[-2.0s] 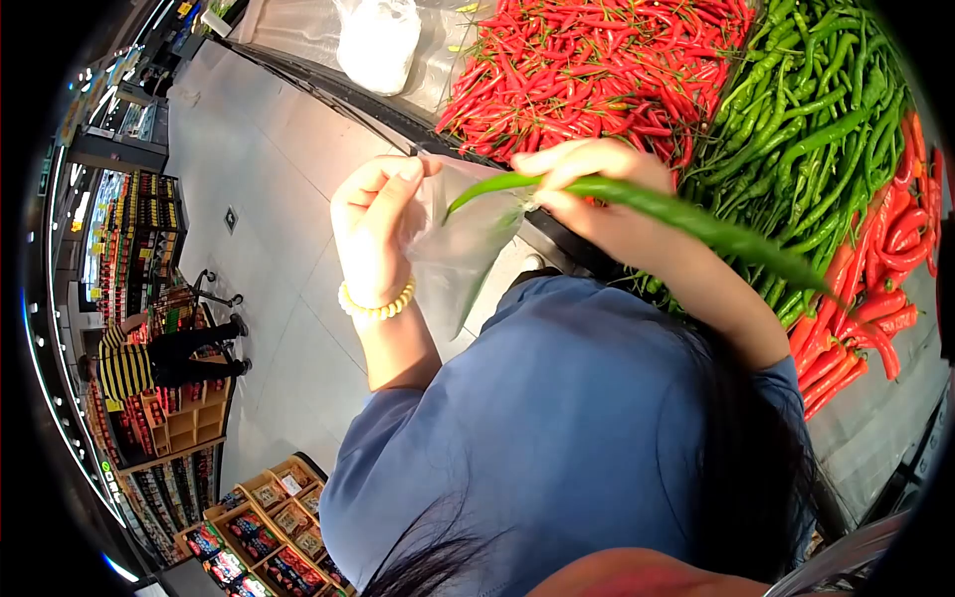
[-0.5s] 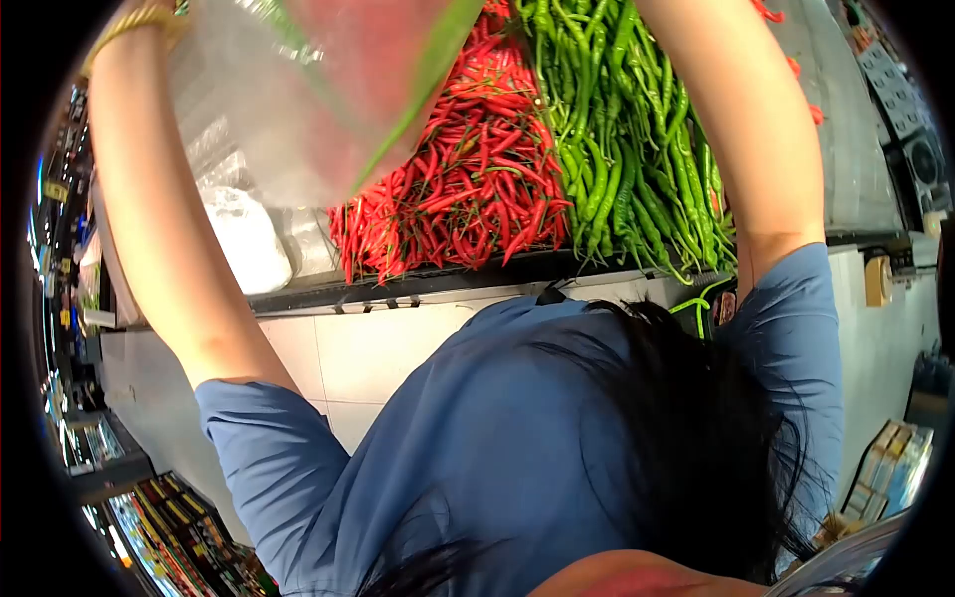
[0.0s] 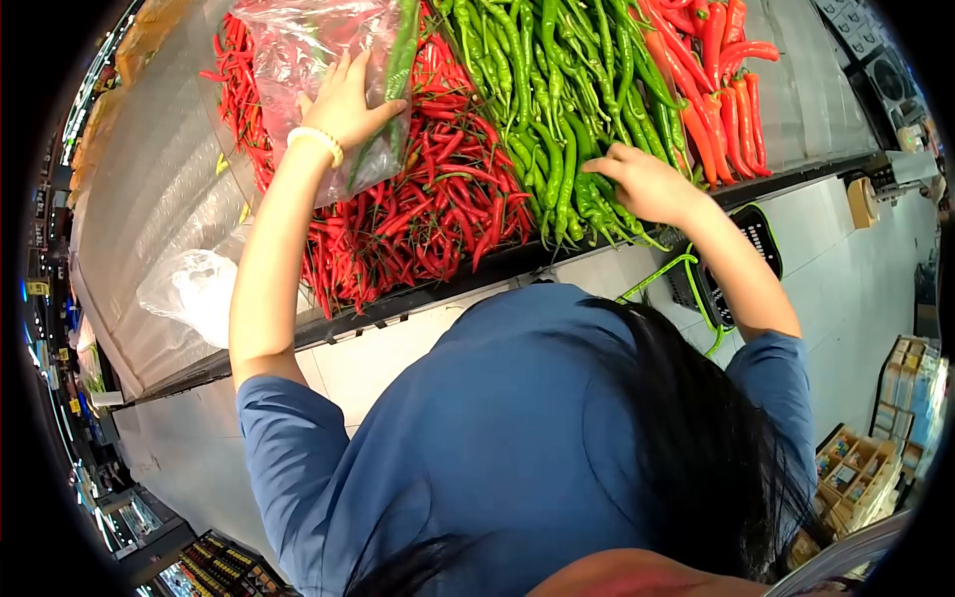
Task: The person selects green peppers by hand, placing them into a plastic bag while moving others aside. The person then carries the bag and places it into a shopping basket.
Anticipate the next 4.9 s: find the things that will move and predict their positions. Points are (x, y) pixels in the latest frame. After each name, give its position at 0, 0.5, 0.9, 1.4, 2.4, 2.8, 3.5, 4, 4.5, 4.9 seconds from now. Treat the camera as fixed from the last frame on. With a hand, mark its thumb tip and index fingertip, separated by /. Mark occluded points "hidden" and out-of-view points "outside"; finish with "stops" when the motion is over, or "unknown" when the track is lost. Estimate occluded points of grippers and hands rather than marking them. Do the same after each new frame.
pair of curved green peppers: hidden hidden hidden hidden (568, 183) (554, 195) (621, 131) (568, 133) (552, 76) outside
left hand: (395, 100)/(362, 47) (495, 219)/(496, 191) (489, 230)/(490, 213) (476, 240)/(476, 232) (436, 257)/(434, 249) (437, 257)/(436, 248) (445, 263)/(443, 255) (432, 267)/(431, 260) (431, 258)/(429, 248) (423, 239)/(421, 232)
right hand: (622, 188)/(592, 166) (608, 177)/(588, 170) (598, 176)/(573, 165) (569, 184)/(548, 184) (576, 177)/(551, 165) (564, 192)/(538, 175) (637, 68)/(613, 84) (570, 25)/(577, 64) (590, 13)/(575, 24) outside

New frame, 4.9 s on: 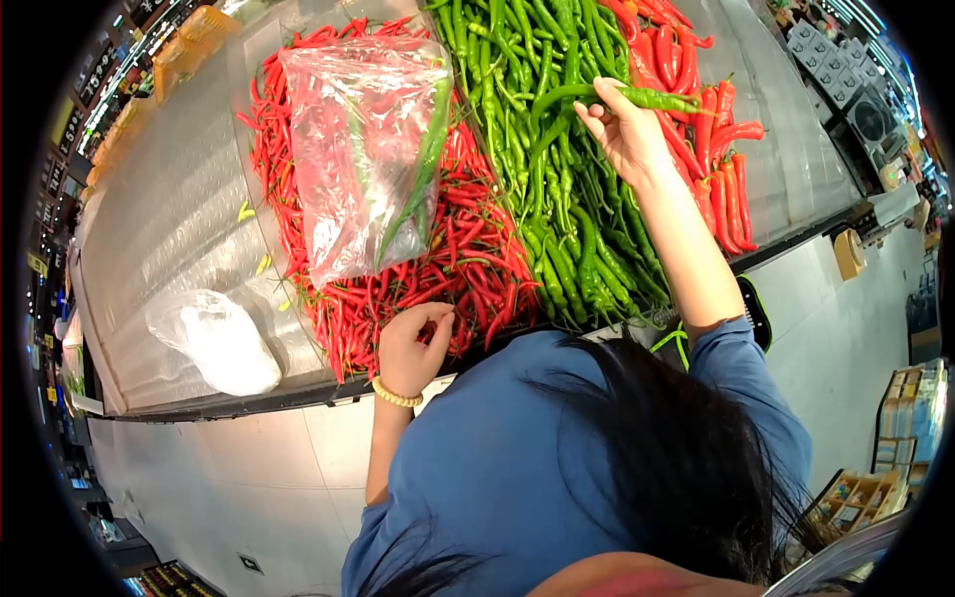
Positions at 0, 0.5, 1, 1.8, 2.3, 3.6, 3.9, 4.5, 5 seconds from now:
pair of curved green peppers: (589, 101) (527, 48) outside (375, 93) (375, 156) stops
left hand: (447, 317)/(445, 310) (320, 172)/(321, 155) (311, 118)/(324, 96) (321, 28)/(335, 12) (284, 37)/(289, 20) (383, 309)/(379, 306) (431, 322)/(426, 316) (534, 317)/(532, 307) (619, 282)/(618, 271)
right hand: (600, 81)/(602, 83) (515, 24)/(522, 37) outside (353, 22)/(345, 44) (423, 66)/(433, 63) (590, 270)/(614, 286) (576, 256)/(581, 268) (627, 256)/(646, 259) (671, 272)/(680, 272)

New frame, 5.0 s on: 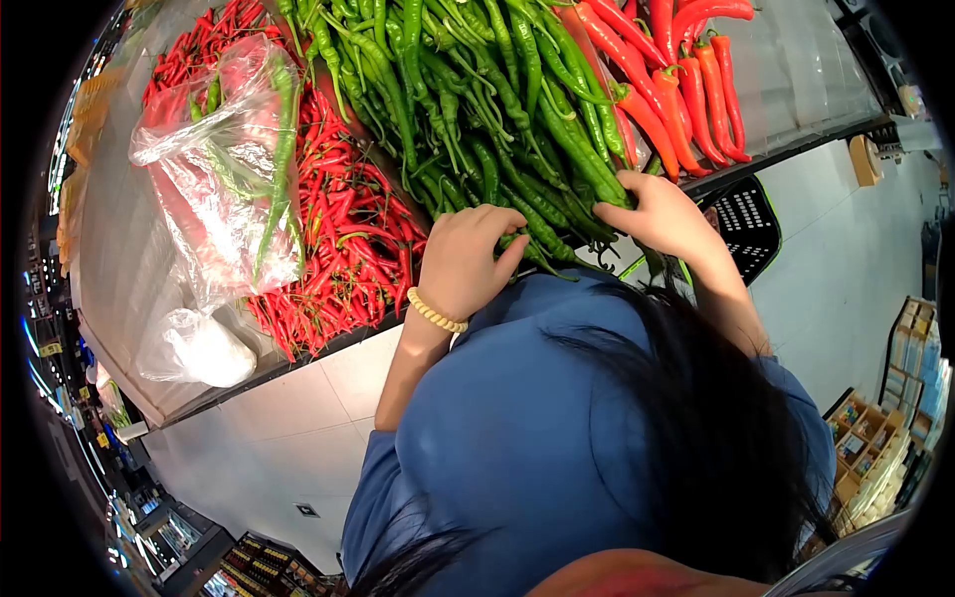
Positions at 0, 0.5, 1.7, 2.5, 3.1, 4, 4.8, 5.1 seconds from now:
pair of long green peppers: (589, 161) (611, 221) (330, 60) (328, 41) (315, 51) (363, 90) (357, 83) (357, 83)
long straight green pepper: hidden hidden hidden hidden hidden (625, 77) (625, 77) (620, 169)
left hand: (520, 238)/(517, 225) (557, 225)/(577, 176) (306, 25)/(288, 17) (331, 26)/(318, 18) (310, 38)/(305, 29) (409, 80)/(371, 36) (564, 108)/(590, 88) (591, 155)/(617, 150)
right hand: (604, 212)/(624, 206) (649, 258)/(654, 228) (614, 171)/(587, 167) (611, 169)/(586, 170) (615, 172)/(589, 172) (620, 186)/(592, 182) (613, 182)/(604, 132) (637, 252)/(616, 237)

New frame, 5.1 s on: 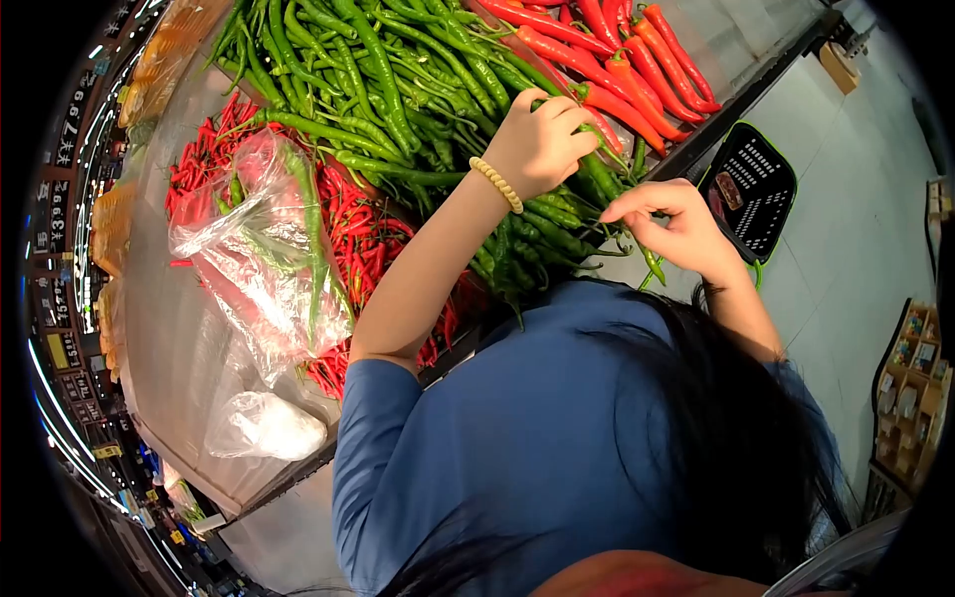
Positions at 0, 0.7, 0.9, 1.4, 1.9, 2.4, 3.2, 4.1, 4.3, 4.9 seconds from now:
long straight green pepper: (575, 142) (254, 209) (176, 282) (174, 358) (282, 239) (160, 412) (277, 243) (359, 219) (317, 216) (309, 184)
left hand: (570, 151)/(589, 138) (318, 133)/(355, 113) (206, 230)/(214, 195) (219, 337)/(200, 357) (283, 256)/(272, 224) (199, 412)/(161, 393) (231, 323)/(202, 272) (281, 295)/(247, 310) (272, 255)/(247, 261) (302, 335)/(296, 330)
right hand: (631, 214)/(608, 208) (475, 128)/(453, 92) (335, 102)/(312, 90) (285, 211)/(272, 175) (464, 90)/(429, 51) (288, 322)/(227, 265) (530, 132)/(552, 99) (511, 148)/(532, 89) (450, 208)/(415, 116) (239, 4)/outside

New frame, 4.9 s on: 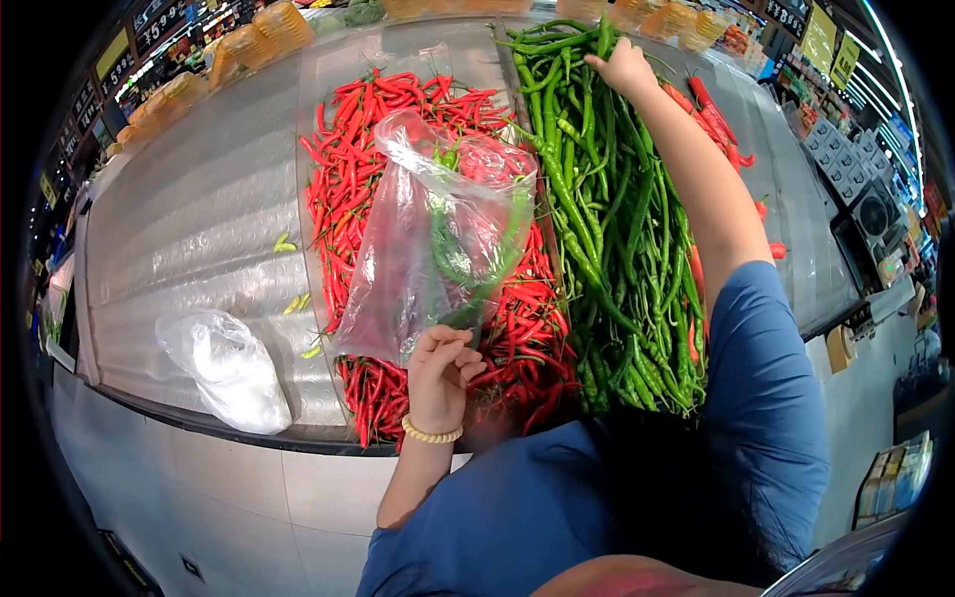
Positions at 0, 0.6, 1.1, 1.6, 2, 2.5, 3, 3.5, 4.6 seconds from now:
clear plastic bag: (440, 239) (440, 239) (440, 239) (440, 239) (440, 239) (443, 260) (437, 263) (420, 263) (440, 249)
slender green pepper: hidden hidden (532, 81) (569, 75) (611, 97) (478, 116) (457, 135) (436, 261) (436, 261)
left hand: (454, 344)/(449, 334) (389, 374)/(386, 371) (401, 370)/(397, 367) (428, 367)/(426, 363) (512, 318)/(509, 284) (423, 165)/(432, 149) (411, 156)/(396, 141) (382, 179)/(352, 142) (613, 253)/(603, 194)
right hand: (593, 50)/(616, 43) (531, 105)/(539, 99) (529, 99)/(546, 100) (568, 74)/(576, 92) (600, 73)/(591, 86) (471, 111)/(476, 121) (454, 105)/(455, 123) (591, 251)/(606, 250) (680, 341)/(697, 328)

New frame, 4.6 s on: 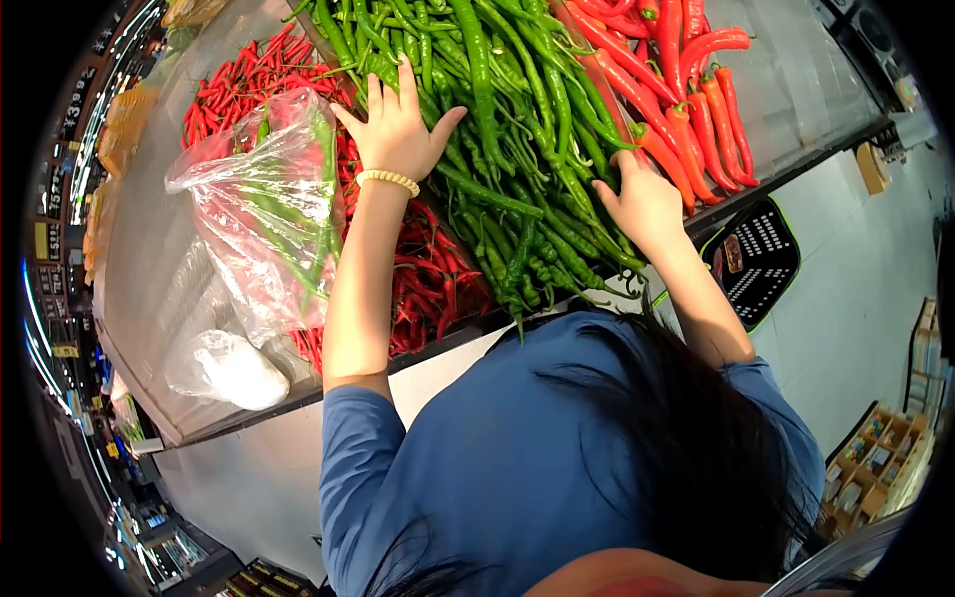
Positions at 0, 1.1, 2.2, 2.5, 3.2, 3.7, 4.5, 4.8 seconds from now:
dark green pepper: hidden (629, 207) (659, 215) (666, 207) (702, 187) (702, 187) (702, 187) (692, 202)
left hand: (452, 112)/(398, 61) (617, 194)/(627, 183) (624, 224)/(636, 202) (633, 193)/(644, 164) (643, 271)/(649, 189) (613, 213)/(634, 186) (642, 222)/(653, 214) (639, 234)/(648, 229)
right hand: (602, 185)/(624, 163) (632, 237)/(633, 176) (650, 262)/(636, 202) (650, 275)/(627, 229) (652, 264)/(644, 233) (644, 261)/(644, 233) (641, 202)/(648, 189) (646, 212)/(660, 199)

